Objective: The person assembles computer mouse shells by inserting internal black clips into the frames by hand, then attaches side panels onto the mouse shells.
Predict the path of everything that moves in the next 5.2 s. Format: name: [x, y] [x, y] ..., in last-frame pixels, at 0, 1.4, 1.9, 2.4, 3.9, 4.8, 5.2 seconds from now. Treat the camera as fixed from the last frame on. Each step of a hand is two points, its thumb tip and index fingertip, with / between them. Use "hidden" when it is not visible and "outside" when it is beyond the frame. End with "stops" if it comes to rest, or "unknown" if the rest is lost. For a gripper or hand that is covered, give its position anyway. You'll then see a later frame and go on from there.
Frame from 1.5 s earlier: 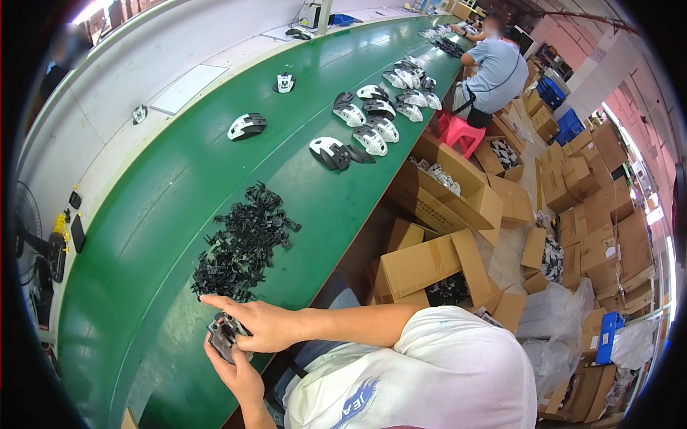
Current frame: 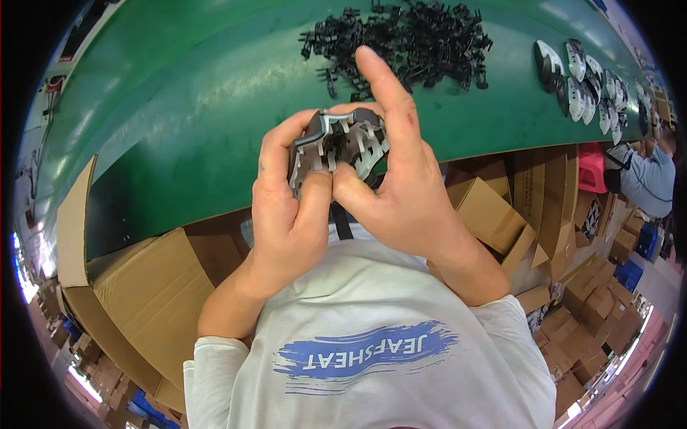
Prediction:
black and white mouse shell: [337, 148] [302, 178] [107, 344] hidden hidden hidden hidden
black and white mouse shell: outside outside outside outside outside [281, 141] [287, 144]
small black plastic clip: hidden hidden hidden [495, 78] [491, 76] [259, 132] [271, 140]
left hand: [312, 169]/[312, 117] [273, 194]/[241, 169] [108, 344]/[93, 339] [55, 271]/[47, 264] outside [183, 130]/[265, 81] [208, 120]/[275, 91]
right hand: [346, 164]/[371, 57] [316, 176]/[310, 119] [499, 84]/[504, 73] [499, 80]/[501, 67] [496, 76]/[498, 72] [276, 131]/[277, 117] [286, 136]/[290, 128]

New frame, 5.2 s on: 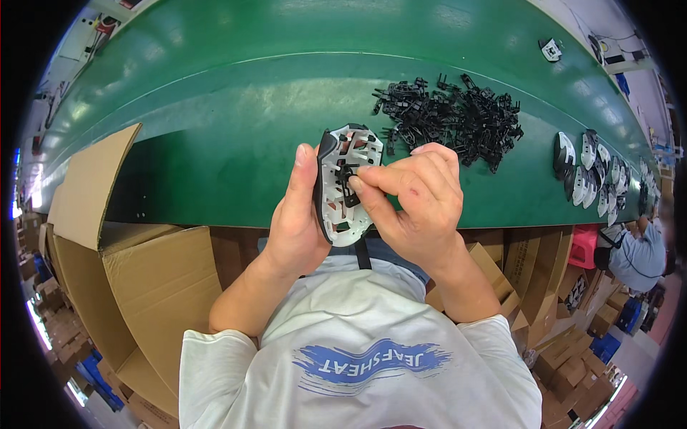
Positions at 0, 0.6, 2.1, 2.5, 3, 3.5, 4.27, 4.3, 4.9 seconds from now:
black and white mouse shell: [348, 184] [359, 205] [377, 187] [343, 218] [90, 297] hidden hidden hidden hidden
black and white mouse shell: [551, 49] [551, 49] hidden hidden hidden hidden hidden hidden [490, 36]
small black plastic clip: [348, 182] [356, 201] [375, 188] [351, 215] hidden hidden hidden hidden hidden
small black plastic clip: hidden hidden hidden hidden hidden [493, 158] [519, 177] [518, 174] [511, 170]
left hand: [294, 145]/[358, 140] [324, 161]/[379, 165] [355, 205]/[361, 160] [329, 233]/[323, 175] [86, 303]/[89, 292] [73, 260]/[67, 249] [553, 55]/[560, 39] [547, 50]/[552, 34] [466, 16]/[465, 10]
right hand: [359, 182]/[369, 179] [375, 201]/[381, 199] [381, 205]/[403, 149] [367, 242]/[391, 160] [510, 162]/[517, 148] [492, 167]/[496, 166] [511, 173]/[525, 161] [511, 172]/[526, 163] [506, 172]/[516, 166]

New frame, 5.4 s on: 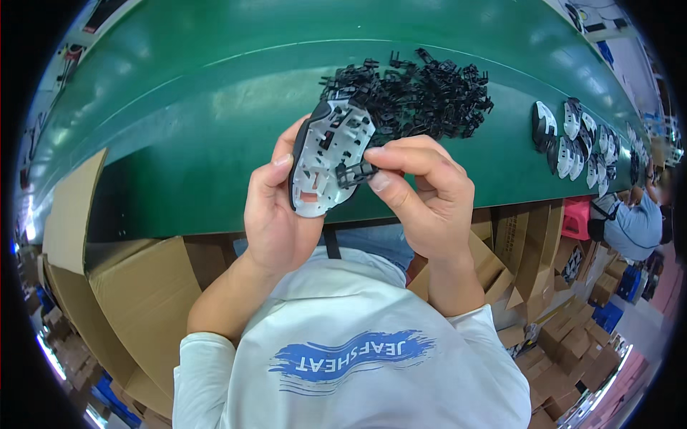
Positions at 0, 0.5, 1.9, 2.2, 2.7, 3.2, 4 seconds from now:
black and white mouse shell: [327, 156] [346, 181] [360, 194] [364, 189] [355, 179] [349, 180] [340, 209]
small black plastic clip: [355, 173] [357, 173] [356, 188] [363, 188] [353, 180] [347, 180] [342, 209]
left hand: [279, 157]/[319, 117] [312, 184]/[338, 137] [316, 185]/[355, 152] [351, 208]/[351, 154] [339, 196]/[339, 152] [336, 196]/[335, 150] [319, 197]/[344, 150]
right hand: [373, 180]/[372, 154] [366, 172]/[389, 150] [374, 179]/[396, 145] [376, 179]/[393, 146] [360, 197]/[378, 145] [357, 198]/[370, 137] [366, 229]/[365, 139]

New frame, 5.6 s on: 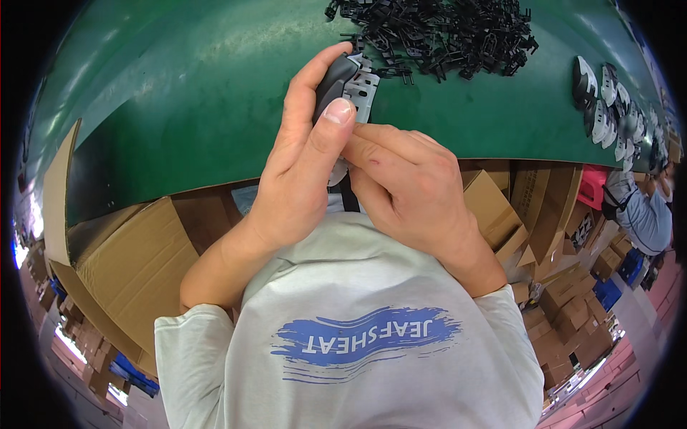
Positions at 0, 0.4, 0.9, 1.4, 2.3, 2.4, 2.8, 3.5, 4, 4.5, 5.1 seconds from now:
black and white mouse shell: [348, 107] [295, 107] hidden hidden hidden hidden hidden hidden hidden hidden hidden
small black plastic clip: hidden hidden hidden hidden [531, 65] [535, 70] [527, 84] [528, 79] [527, 52] [525, 79] [527, 61]
left hand: [341, 102]/[346, 49] [270, 100]/[278, 54] unknown
right hand: [362, 164]/[339, 141] [323, 177]/[302, 146] [538, 70]/[549, 52] [515, 55]/[520, 37] [539, 70]/[535, 67] [543, 73]/[539, 71] [534, 86]/[533, 88] [530, 85]/[532, 82] [528, 58]/[529, 53] [527, 84]/[528, 80] [525, 65]/[528, 63]

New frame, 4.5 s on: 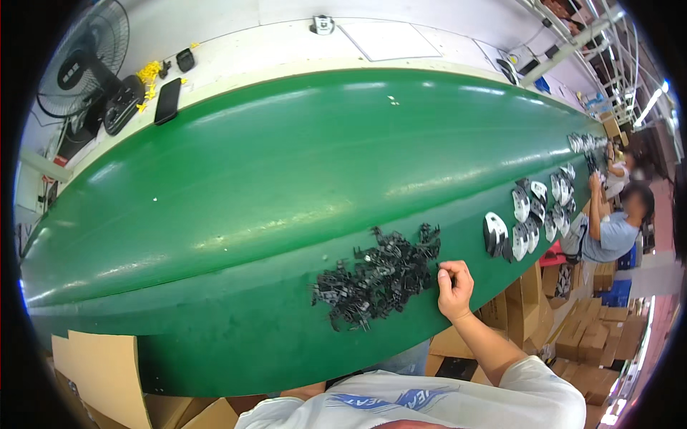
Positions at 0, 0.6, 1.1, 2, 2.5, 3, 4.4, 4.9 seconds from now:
white mouse shell with black buttons: [495, 234] [495, 234] [495, 234] [486, 227] [491, 238] [498, 241] [488, 286] [493, 284]
left hand: [340, 352]/[338, 351] [338, 322]/[332, 314] [327, 368]/[324, 354] [246, 230]/[249, 221] [259, 229]/[260, 220] [258, 227]/[260, 219] [489, 263]/[496, 266] [491, 265]/[498, 266]
right hand: [443, 270]/[443, 267] [437, 262]/[440, 258] [427, 274]/[428, 267] [473, 235]/[497, 222] [476, 243]/[502, 228] [484, 244]/[507, 233] [552, 228]/[564, 217] [577, 194]/[588, 184]

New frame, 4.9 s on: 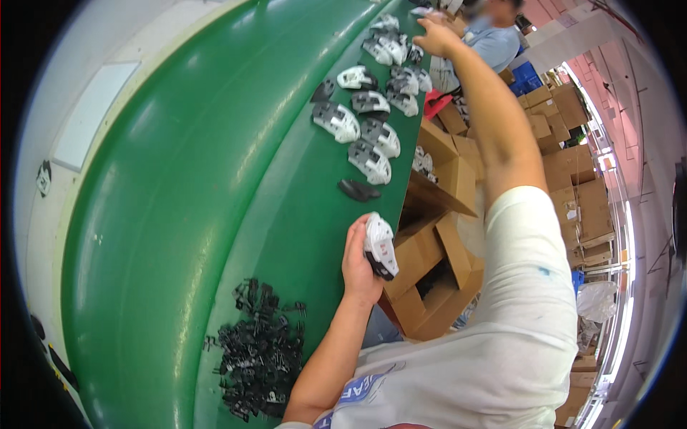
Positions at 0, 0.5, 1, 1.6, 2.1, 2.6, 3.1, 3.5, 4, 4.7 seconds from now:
white mouse shell with black buttons: [379, 246] [363, 230] [376, 230] [378, 232] [377, 230] [386, 217] [390, 217] [384, 217] [370, 224] [364, 225]
left hand: [359, 226]/[370, 213] [330, 227]/[344, 209] [345, 224]/[363, 209] [349, 224]/[359, 209] [348, 223]/[359, 207] [371, 227]/[368, 207] [377, 231]/[375, 212] [378, 228]/[373, 206] [357, 223]/[360, 207] [346, 222]/[357, 208]
right hand: [412, 39]/[420, 20] [380, 248]/[370, 223] [398, 248]/[381, 212] [414, 244]/[389, 214] [403, 253]/[384, 215] [407, 217]/[416, 175] [411, 206]/[403, 189] [406, 209]/[398, 193] [400, 212]/[388, 199] [394, 204]/[374, 205]

